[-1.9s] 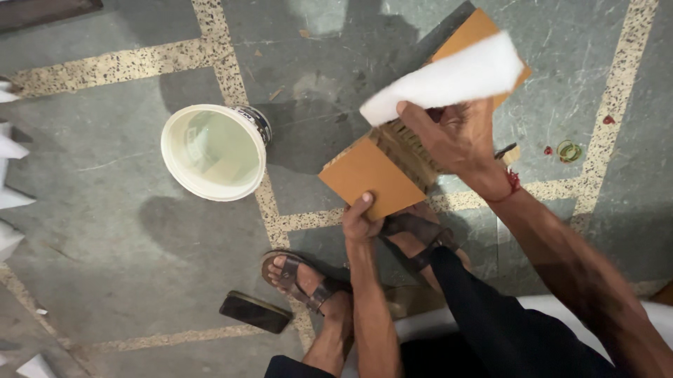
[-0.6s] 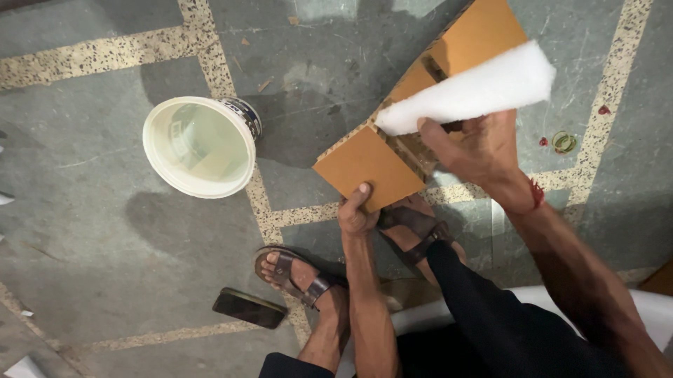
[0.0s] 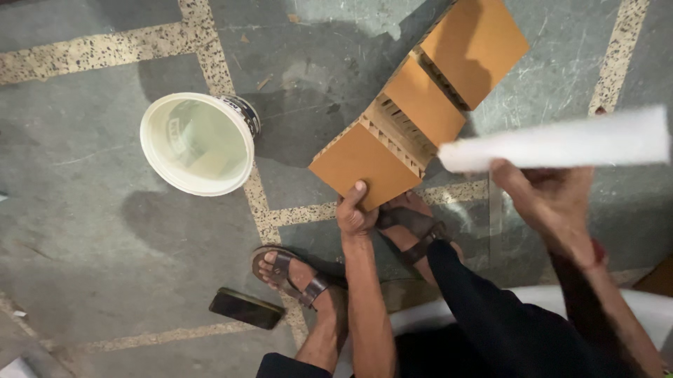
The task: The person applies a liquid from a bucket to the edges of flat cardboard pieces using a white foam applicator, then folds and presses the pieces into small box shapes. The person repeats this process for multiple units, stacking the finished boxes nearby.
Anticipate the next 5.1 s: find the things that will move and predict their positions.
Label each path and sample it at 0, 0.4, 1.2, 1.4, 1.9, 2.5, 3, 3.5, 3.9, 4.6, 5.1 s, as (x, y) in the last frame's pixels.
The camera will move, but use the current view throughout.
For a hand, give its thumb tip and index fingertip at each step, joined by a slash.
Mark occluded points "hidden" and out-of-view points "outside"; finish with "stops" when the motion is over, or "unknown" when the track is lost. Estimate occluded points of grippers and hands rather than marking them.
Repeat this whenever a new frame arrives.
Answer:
white foam applicator strip: (557, 144) (524, 158) (249, 113) (241, 93) (173, 68) (191, 62) (184, 86) (183, 83) (187, 84) (193, 87) (228, 92)
three-panel brown honeycomb cardboard piece: (423, 101) (422, 95) (433, 75) (437, 85) stops
left hand: (360, 183)/(360, 166) (364, 178)/(363, 162) (400, 151)/(402, 138) (401, 149)/(402, 135) (398, 149)/(406, 139) stops
right hand: (495, 168)/(505, 147) (483, 175)/(492, 157) (262, 133)/(224, 105) (252, 126)/(222, 102) (198, 125)/(172, 109) (216, 114)/(191, 95) (199, 132)/(177, 115) (199, 128)/(179, 110) (197, 125)/(186, 109) (198, 121)/(180, 107) (231, 115)/(197, 109)

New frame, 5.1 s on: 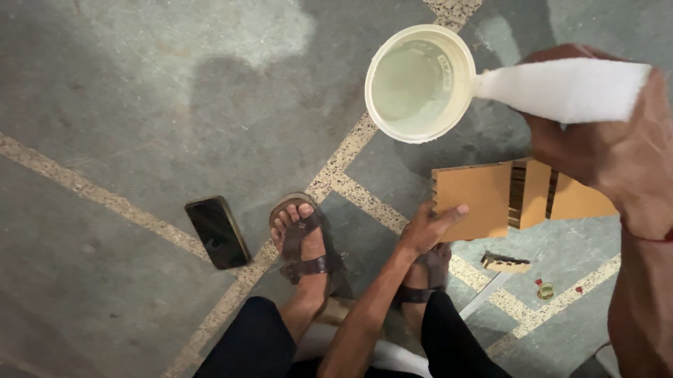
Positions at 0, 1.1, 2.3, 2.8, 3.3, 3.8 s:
white foam applicator strip: (563, 89) (531, 288) (552, 211) (535, 290) (546, 222) (574, 249)
three-panel brown honeycomb cardboard piece: (534, 193) (523, 189) (524, 181) (526, 192) (524, 186) (524, 185)
left hand: (463, 210)/(465, 208) (447, 215)/(445, 205) (452, 219)/(448, 217) (453, 218)/(451, 212) (450, 217)/(445, 215) (449, 216)/(444, 212)
right hand: (518, 99)/(514, 74) (497, 262)/(522, 259) (517, 187)/(524, 187) (502, 268)/(512, 258) (508, 209)/(514, 205) (521, 224)/(532, 216)

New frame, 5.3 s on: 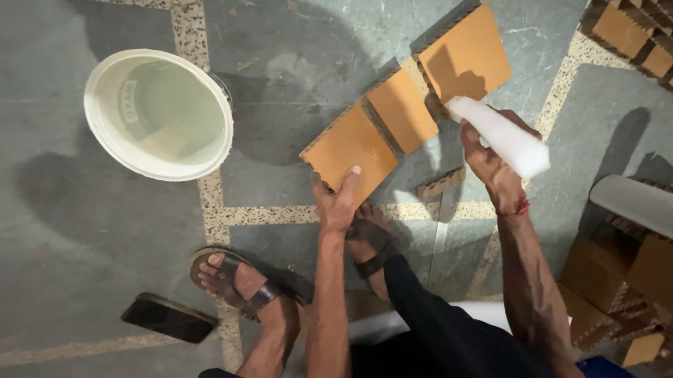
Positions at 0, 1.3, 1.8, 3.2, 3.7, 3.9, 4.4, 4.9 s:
white foam applicator strip: (501, 136) (479, 59) (495, 120) (548, 112) (508, 116) (528, 110) (483, 50) (500, 97)
right hand: (472, 117)/(476, 107) (440, 62)/(442, 54) (488, 133)/(469, 126) (491, 121)/(499, 100) (509, 120)/(491, 101) (509, 124)/(492, 110) (448, 57)/(447, 46) (487, 107)/(476, 86)

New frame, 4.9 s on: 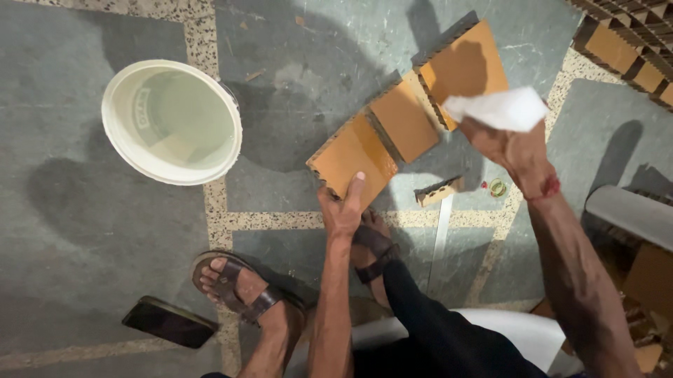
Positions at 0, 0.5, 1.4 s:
white foam applicator strip: (497, 109) (552, 97) (271, 67)
right hand: (485, 118)/(475, 98) (488, 118)/(483, 104) (483, 78)/(511, 47)

